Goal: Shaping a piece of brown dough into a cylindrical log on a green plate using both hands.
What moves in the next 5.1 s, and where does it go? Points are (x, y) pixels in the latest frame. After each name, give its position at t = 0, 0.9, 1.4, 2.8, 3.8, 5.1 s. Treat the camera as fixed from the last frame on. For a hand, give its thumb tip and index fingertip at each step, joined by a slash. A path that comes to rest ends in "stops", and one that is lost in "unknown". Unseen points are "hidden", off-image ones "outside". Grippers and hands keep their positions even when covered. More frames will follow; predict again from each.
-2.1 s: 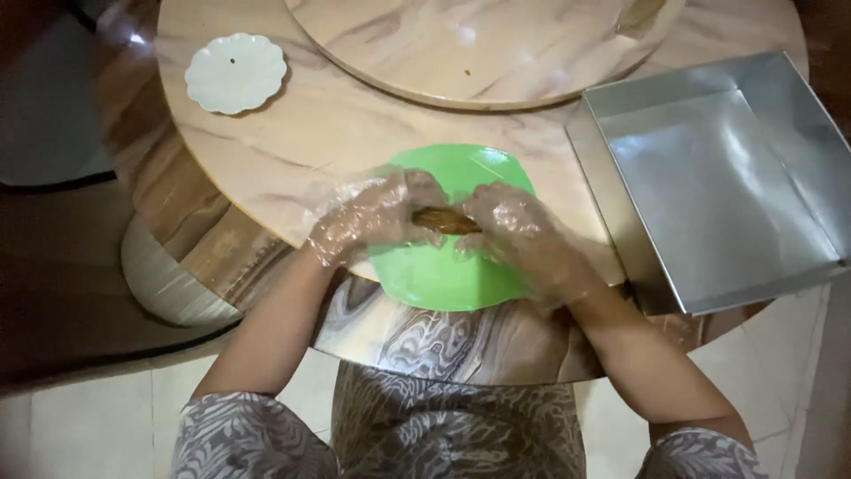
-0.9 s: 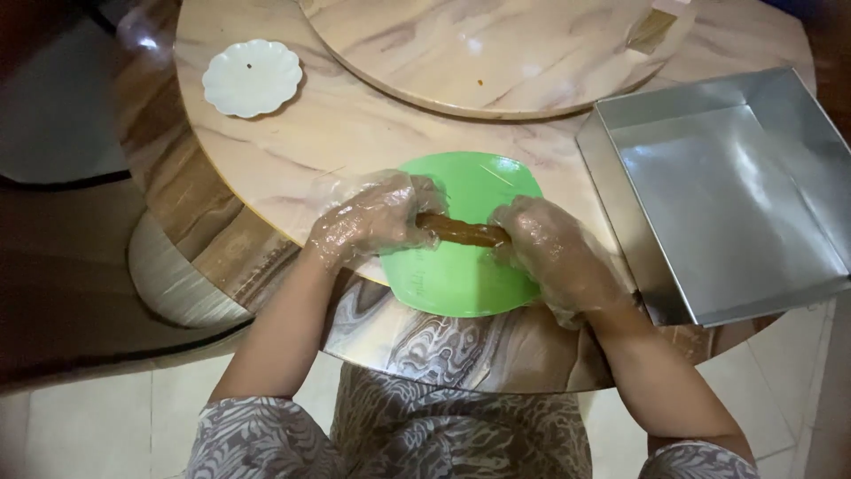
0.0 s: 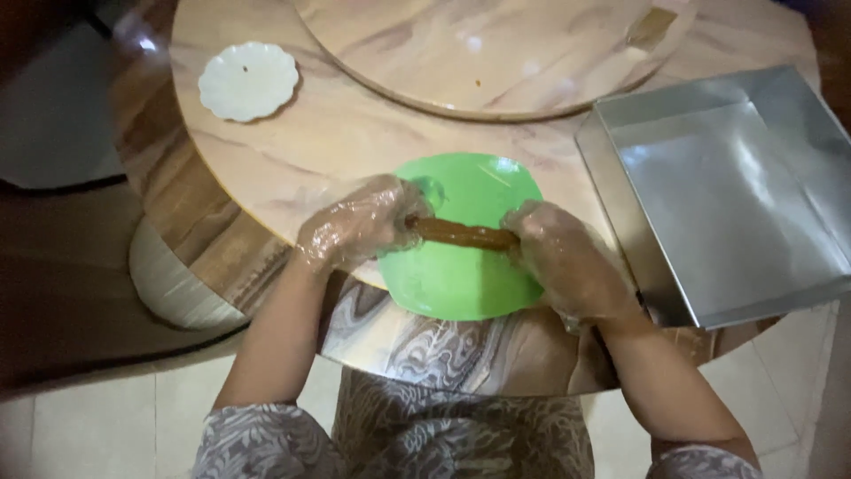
brown dough piece: (463, 234) (471, 243) (477, 243) (484, 242) (432, 236) (491, 241)
left hand: (413, 234)/(427, 223) (474, 276)/(481, 235) (492, 278)/(483, 245) (476, 248)/(479, 232) (418, 240)/(431, 215) (468, 253)/(475, 233)
right hand: (510, 249)/(509, 234) (492, 270)/(487, 243) (482, 262)/(434, 259) (503, 257)/(499, 233) (445, 257)/(451, 238) (515, 238)/(525, 229)

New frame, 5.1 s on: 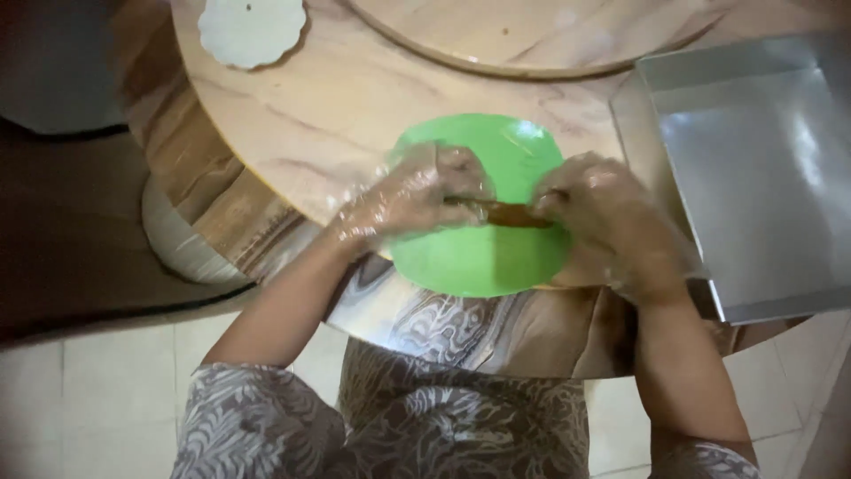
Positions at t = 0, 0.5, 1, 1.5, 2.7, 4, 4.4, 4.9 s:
brown dough piece: (505, 213) (492, 209) (475, 212) (449, 205) (433, 203) (483, 212) (487, 215) (505, 214)
left hand: (479, 226)/(488, 204) (476, 231)/(486, 207) (466, 221)/(475, 197) (445, 211)/(459, 197) (375, 138)/(423, 149) (479, 236)/(488, 194) (488, 232)/(489, 203) (487, 224)/(492, 199)
right hand: (532, 211)/(544, 201) (518, 221)/(515, 207) (489, 239)/(492, 217) (488, 233)/(477, 220) (486, 198)/(462, 173) (502, 222)/(505, 218) (503, 214)/(506, 207) (523, 227)/(518, 208)

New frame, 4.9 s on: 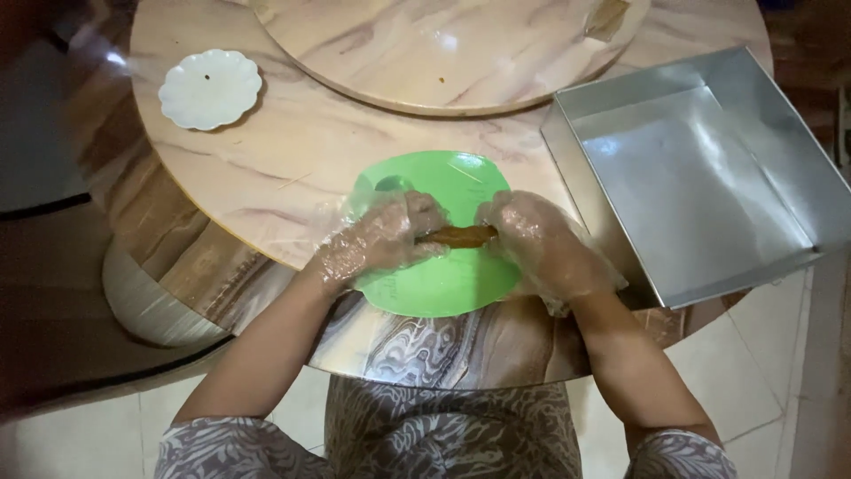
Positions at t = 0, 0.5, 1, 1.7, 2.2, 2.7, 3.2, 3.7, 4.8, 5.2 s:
brown dough piece: (460, 237) (460, 235) (459, 240) (461, 239) (448, 232) (428, 235) (411, 233) (415, 235) (431, 243) (429, 239)
left hand: (445, 248)/(447, 225) (445, 246)/(447, 227) (443, 248)/(451, 224) (453, 258)/(462, 228) (452, 242)/(447, 227) (436, 251)/(439, 229) (417, 241)/(418, 220) (392, 249)/(403, 228) (414, 257)/(422, 230) (410, 243)/(422, 221)
right hand: (477, 246)/(471, 231) (492, 245)/(479, 225) (498, 242)/(497, 234) (483, 238)/(490, 226) (471, 243)/(467, 238) (456, 262)/(447, 259) (427, 277)/(433, 254) (438, 250)/(444, 229) (444, 273)/(442, 237) (440, 252)/(437, 226)

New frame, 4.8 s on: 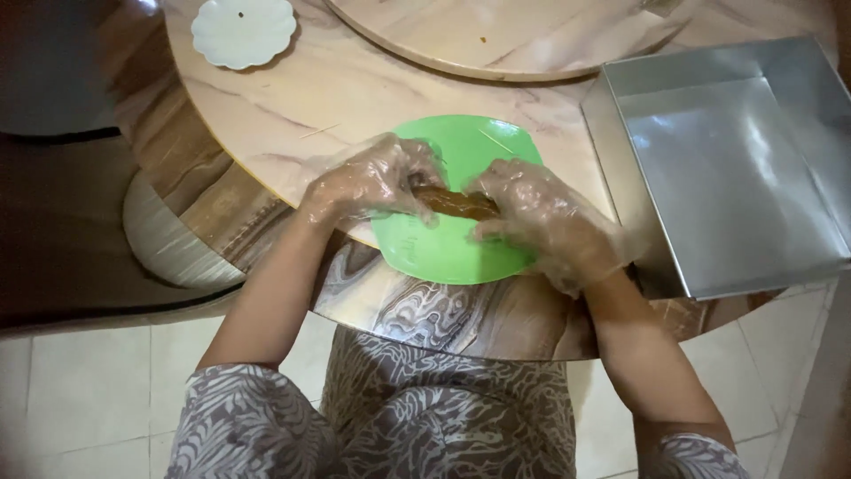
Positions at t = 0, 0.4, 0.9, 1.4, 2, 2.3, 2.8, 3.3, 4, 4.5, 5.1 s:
brown dough piece: (455, 204) (453, 199) (449, 198) (442, 190) (469, 189) (464, 191) (476, 183) (477, 186) (458, 188) (450, 185) (437, 187)
left hand: (436, 215)/(447, 189) (433, 200)/(447, 180) (420, 203)/(447, 181) (453, 196)/(453, 190) (467, 183)/(457, 181) (458, 173)/(452, 182) (453, 182)/(450, 172) (464, 203)/(468, 181) (415, 183)/(425, 163) (415, 191)/(427, 172) (446, 195)/(452, 173)
right hand: (465, 234)/(465, 199) (463, 213)/(463, 187) (454, 197)/(459, 189) (470, 204)/(470, 173) (498, 185)/(501, 162) (512, 185)/(513, 166) (524, 180)/(521, 167) (512, 205)/(503, 182) (516, 219)/(507, 196) (490, 223)/(480, 189) (466, 203)/(460, 197)

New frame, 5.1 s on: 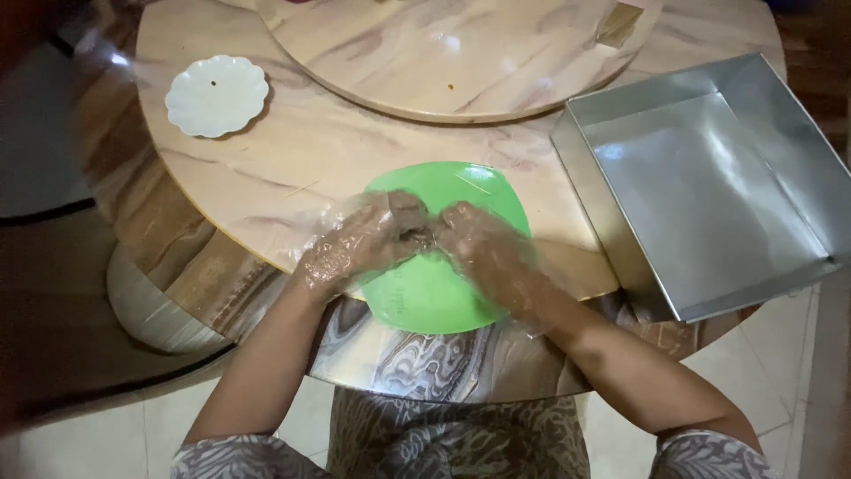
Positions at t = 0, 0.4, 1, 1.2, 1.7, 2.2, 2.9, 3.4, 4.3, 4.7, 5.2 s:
brown dough piece: (420, 237) (436, 238) (453, 235) (453, 233) (455, 241) (459, 247) (439, 250) (443, 248) (446, 286) (433, 270) (435, 263)
left hand: (430, 247)/(434, 224) (431, 248)/(431, 232) (455, 252)/(444, 233) (451, 251)/(441, 230) (446, 249)/(440, 237) (431, 261)/(438, 241) (371, 251)/(381, 220) (404, 267)/(399, 241) (453, 338)/(452, 246) (432, 322)/(444, 201) (441, 294)/(451, 248)
right hand: (451, 247)/(444, 242) (464, 242)/(467, 239) (472, 244)/(471, 235) (477, 248)/(472, 232) (469, 255)/(466, 237) (492, 264)/(481, 231) (500, 259)/(486, 229) (479, 266)/(485, 243) (430, 316)/(420, 240) (424, 298)/(442, 229) (430, 285)/(438, 245)

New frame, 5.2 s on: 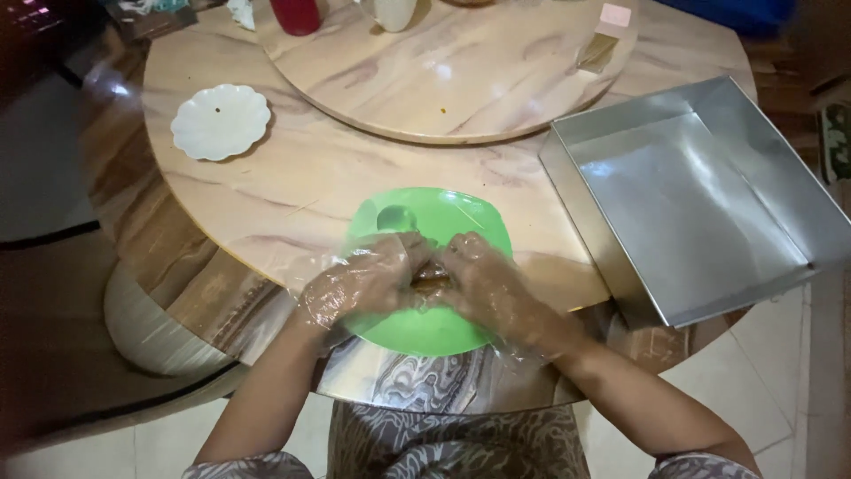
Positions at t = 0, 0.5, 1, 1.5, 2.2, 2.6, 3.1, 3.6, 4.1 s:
left hand: (436, 306)/(445, 262) (427, 301)/(438, 271) (427, 307)/(438, 264) (421, 306)/(433, 266) (439, 285)/(428, 275) (427, 300)/(433, 267) (416, 283)/(432, 257) (432, 289)/(428, 267) (438, 284)/(432, 266)
right hand: (426, 299)/(432, 260) (441, 312)/(437, 262) (446, 305)/(451, 278) (443, 302)/(451, 274) (436, 275)/(433, 258) (449, 285)/(448, 271) (451, 290)/(445, 278) (451, 299)/(440, 282) (454, 281)/(444, 270)

